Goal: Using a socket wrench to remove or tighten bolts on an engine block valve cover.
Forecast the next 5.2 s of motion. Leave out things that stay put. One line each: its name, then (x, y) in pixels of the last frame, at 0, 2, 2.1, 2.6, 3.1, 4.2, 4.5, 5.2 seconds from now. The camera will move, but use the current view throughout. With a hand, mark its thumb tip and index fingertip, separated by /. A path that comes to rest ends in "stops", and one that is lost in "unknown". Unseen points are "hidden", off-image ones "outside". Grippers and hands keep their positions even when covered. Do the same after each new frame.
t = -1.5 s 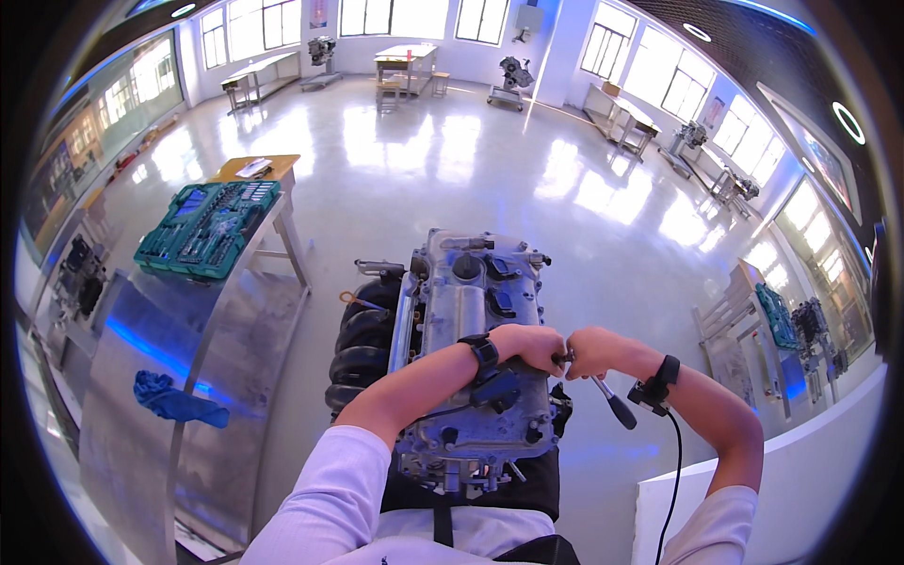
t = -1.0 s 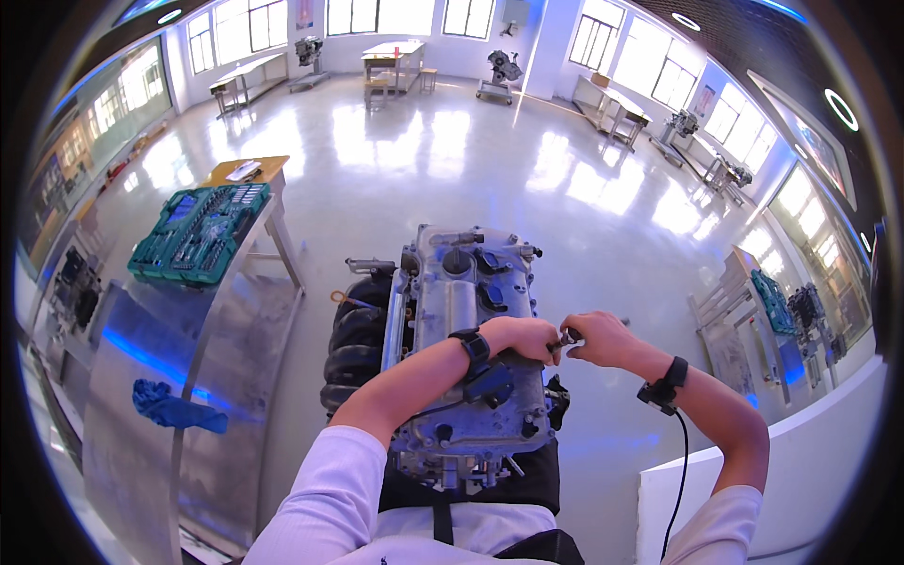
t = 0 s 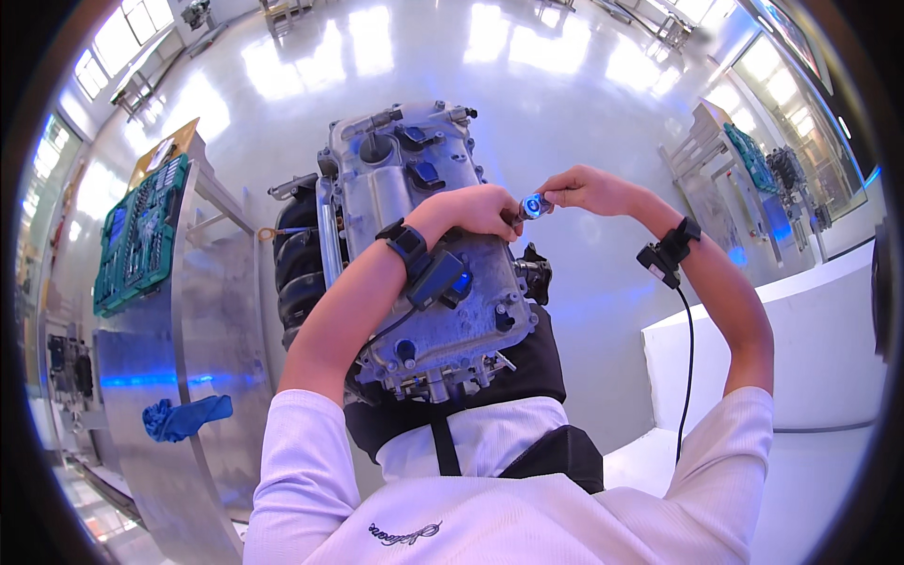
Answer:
chrome ratchet wrench with socket extension: (540, 203) (555, 202) (557, 201) (558, 201) (555, 201) (533, 189) stops
right hand: (549, 199)/(539, 201) (514, 196)/(552, 206) (516, 194)/(553, 206) (521, 195)/(555, 207) (518, 195)/(550, 208) (510, 208)/(530, 198) (507, 197)/(534, 201) (507, 195)/(534, 201)

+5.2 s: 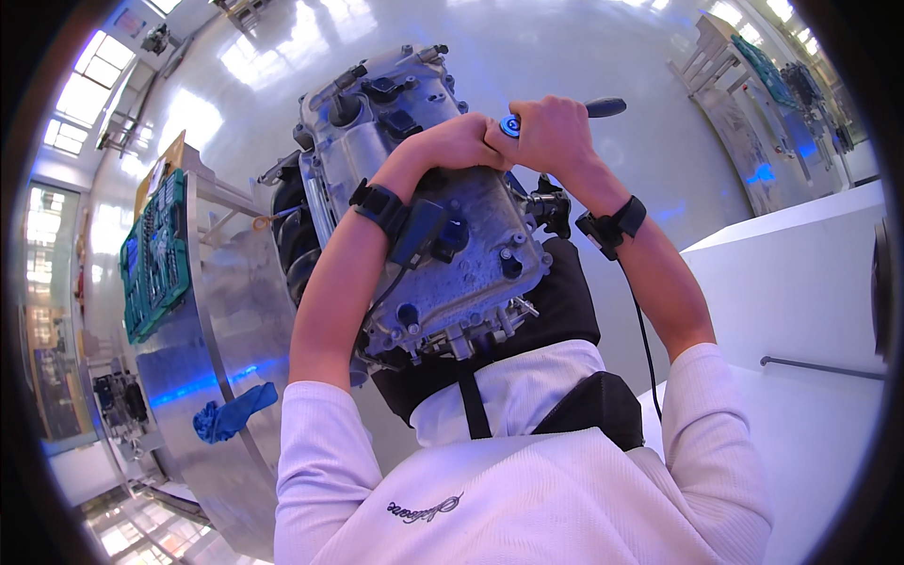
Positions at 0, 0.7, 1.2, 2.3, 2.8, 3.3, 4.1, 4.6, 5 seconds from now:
chrome ratchet wrench with socket extension: (528, 123) (534, 121) (553, 121) (531, 157) (519, 154) (491, 156) (486, 151) (474, 147) (502, 158)
left hand: (509, 165)/(506, 160) (363, 160)/(366, 134) (335, 395)/(332, 388) (479, 212)/(479, 186) (480, 210)/(478, 184) (478, 208)/(472, 184) (467, 200)/(464, 187) (464, 203)/(458, 180) (457, 196)/(451, 177)
right hand: (497, 128)/(531, 130) (497, 121)/(527, 125) (517, 124)/(546, 127) (490, 167)/(509, 158) (474, 166)/(489, 150) (457, 171)/(463, 157) (491, 172)/(455, 148) (468, 179)/(443, 137) (507, 199)/(482, 153)

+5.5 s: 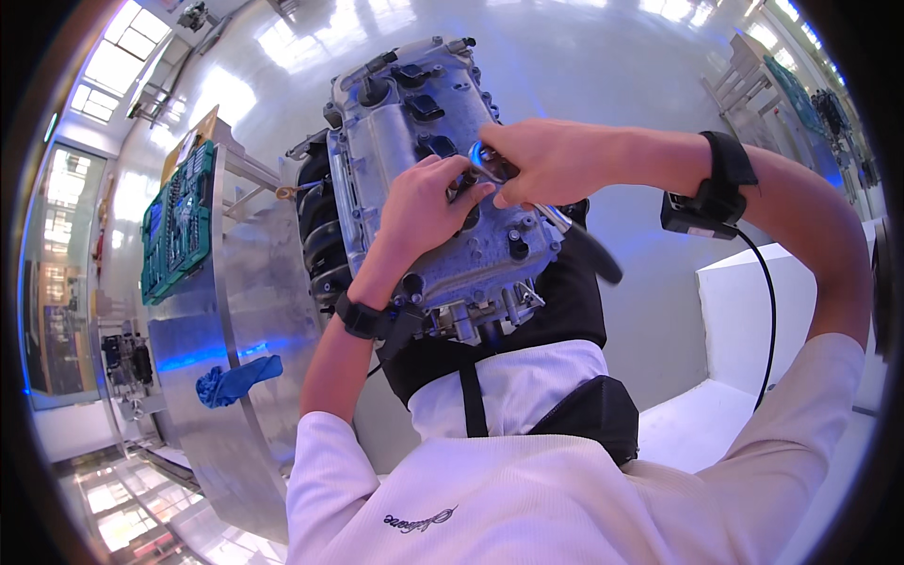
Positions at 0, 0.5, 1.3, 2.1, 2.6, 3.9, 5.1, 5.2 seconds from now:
chrome ratchet wrench with socket extension: (525, 195) (510, 182) (524, 137) (505, 419) (462, 332) (429, 320) (400, 287) (397, 295)
left hand: (473, 183)/(474, 171) (479, 183)/(470, 176) (494, 180)/(486, 167) (460, 414)/(459, 389) (426, 324)/(408, 299) (419, 305)/(411, 292) (403, 294)/(394, 281) (403, 296)/(389, 272)
right hand: (506, 203)/(510, 178) (492, 198)/(485, 168) (536, 155)/(529, 128) (522, 434)/(491, 405) (471, 359)/(445, 325) (413, 334)/(416, 322) (429, 246)/(388, 250) (433, 250)/(390, 257)

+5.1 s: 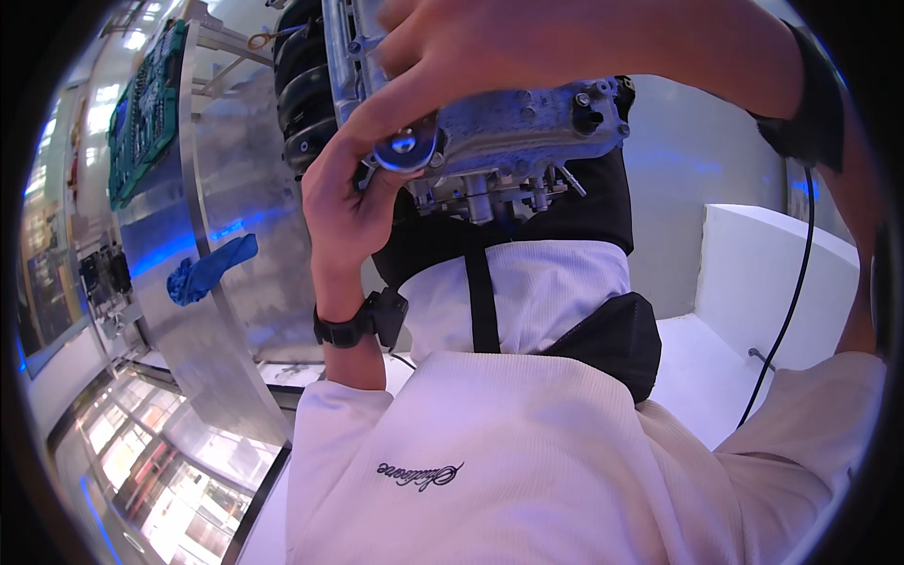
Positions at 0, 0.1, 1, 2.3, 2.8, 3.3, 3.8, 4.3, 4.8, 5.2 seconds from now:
chrome ratchet wrench with socket extension: (405, 143) (402, 154) (371, 106) (359, 95) (335, 111) (417, 92) (623, 229) (582, 246) (562, 254) (562, 237)
small silver bolt: hidden hidden hidden hidden hidden (426, 157) (426, 157) (408, 165) stops
left hand: (405, 156)/(393, 138) (405, 159)/(388, 125) (392, 149)/(387, 122) (377, 131)/(352, 121) (375, 144)/(360, 128) (420, 159)/(395, 129) (422, 168)/(399, 155) (424, 177)/(407, 158) (410, 169)/(395, 139) (417, 166)/(405, 156)
right hand: (467, 81)/(399, 79) (473, 87)/(402, 89) (381, 105)/(321, 88) (414, 112)/(366, 78) (398, 111)/(356, 77) (495, 100)/(470, 40) (625, 254)/(658, 224) (587, 275)/(610, 251) (566, 278)/(586, 254) (560, 260)/(571, 225)

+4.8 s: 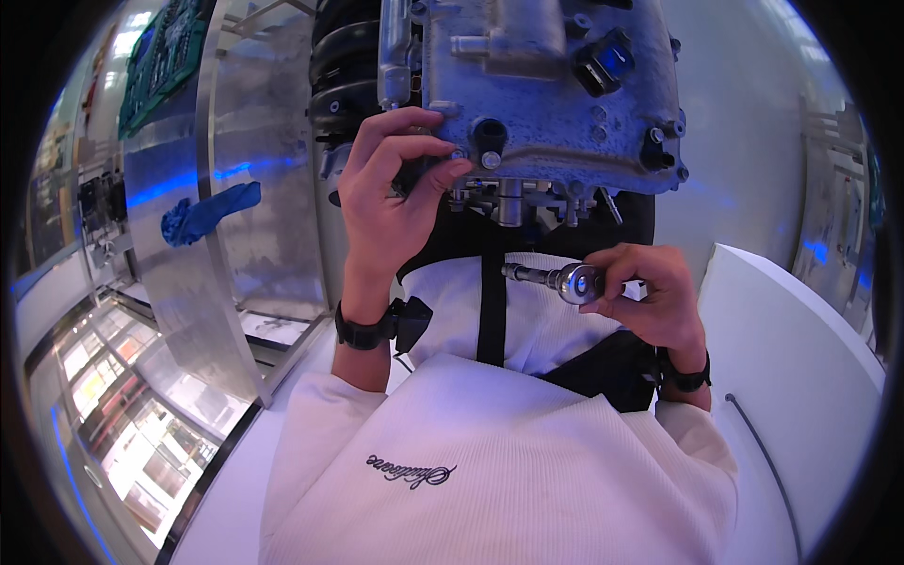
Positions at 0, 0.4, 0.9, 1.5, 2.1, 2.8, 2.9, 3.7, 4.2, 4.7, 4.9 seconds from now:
chrome ratchet wrench with socket extension: (590, 284) (595, 267) (589, 267) (607, 257) (657, 226) (589, 143) (586, 145) (573, 122) (529, 136) (547, 186) (535, 159)
left hand: (457, 158)/(449, 123) (466, 157)/(457, 144) (469, 155)/(453, 139) (472, 156)/(462, 135) (481, 155)/(473, 142) (491, 154)/(486, 137) (491, 154)/(486, 137) (501, 179)/(472, 132) (472, 118)/(540, 116) (485, 86)/(511, 113) (423, 86)/(460, 123)
right hand: (589, 309)/(615, 290) (587, 289)/(608, 258) (592, 289)/(604, 249) (634, 257)/(630, 237) (682, 265)/(698, 198) (600, 195)/(608, 90) (599, 200)/(602, 94) (560, 181)/(549, 84) (518, 172)/(485, 101) (557, 259)/(576, 232) (569, 203)/(590, 161)

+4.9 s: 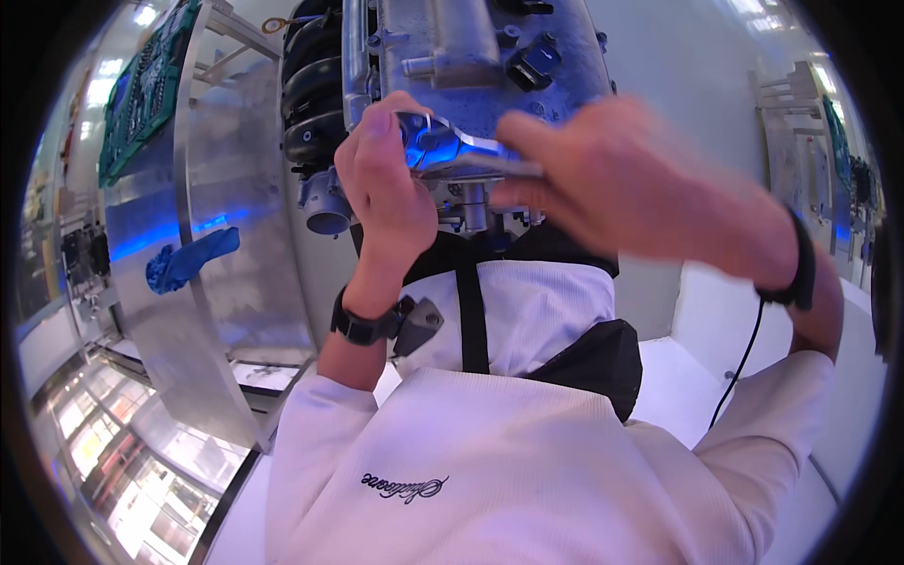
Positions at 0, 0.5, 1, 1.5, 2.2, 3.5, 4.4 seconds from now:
chrome ratchet wrench with socket extension: (483, 154) (468, 213) (466, 59) (337, 240) (345, 133) (336, 123) (394, 125)
left hand: (381, 104)/(416, 135) (353, 68)/(402, 131) (344, 108)/(399, 142) (311, 99)/(398, 131) (340, 122)/(395, 132) (395, 173)/(361, 139) (394, 143)/(393, 129)
right hand: (519, 188)/(532, 148) (518, 302)/(537, 237) (554, 50)/(556, 27) (344, 369)/(346, 324) (340, 136)/(298, 106) (311, 87)/(287, 85) (463, 201)/(423, 199)

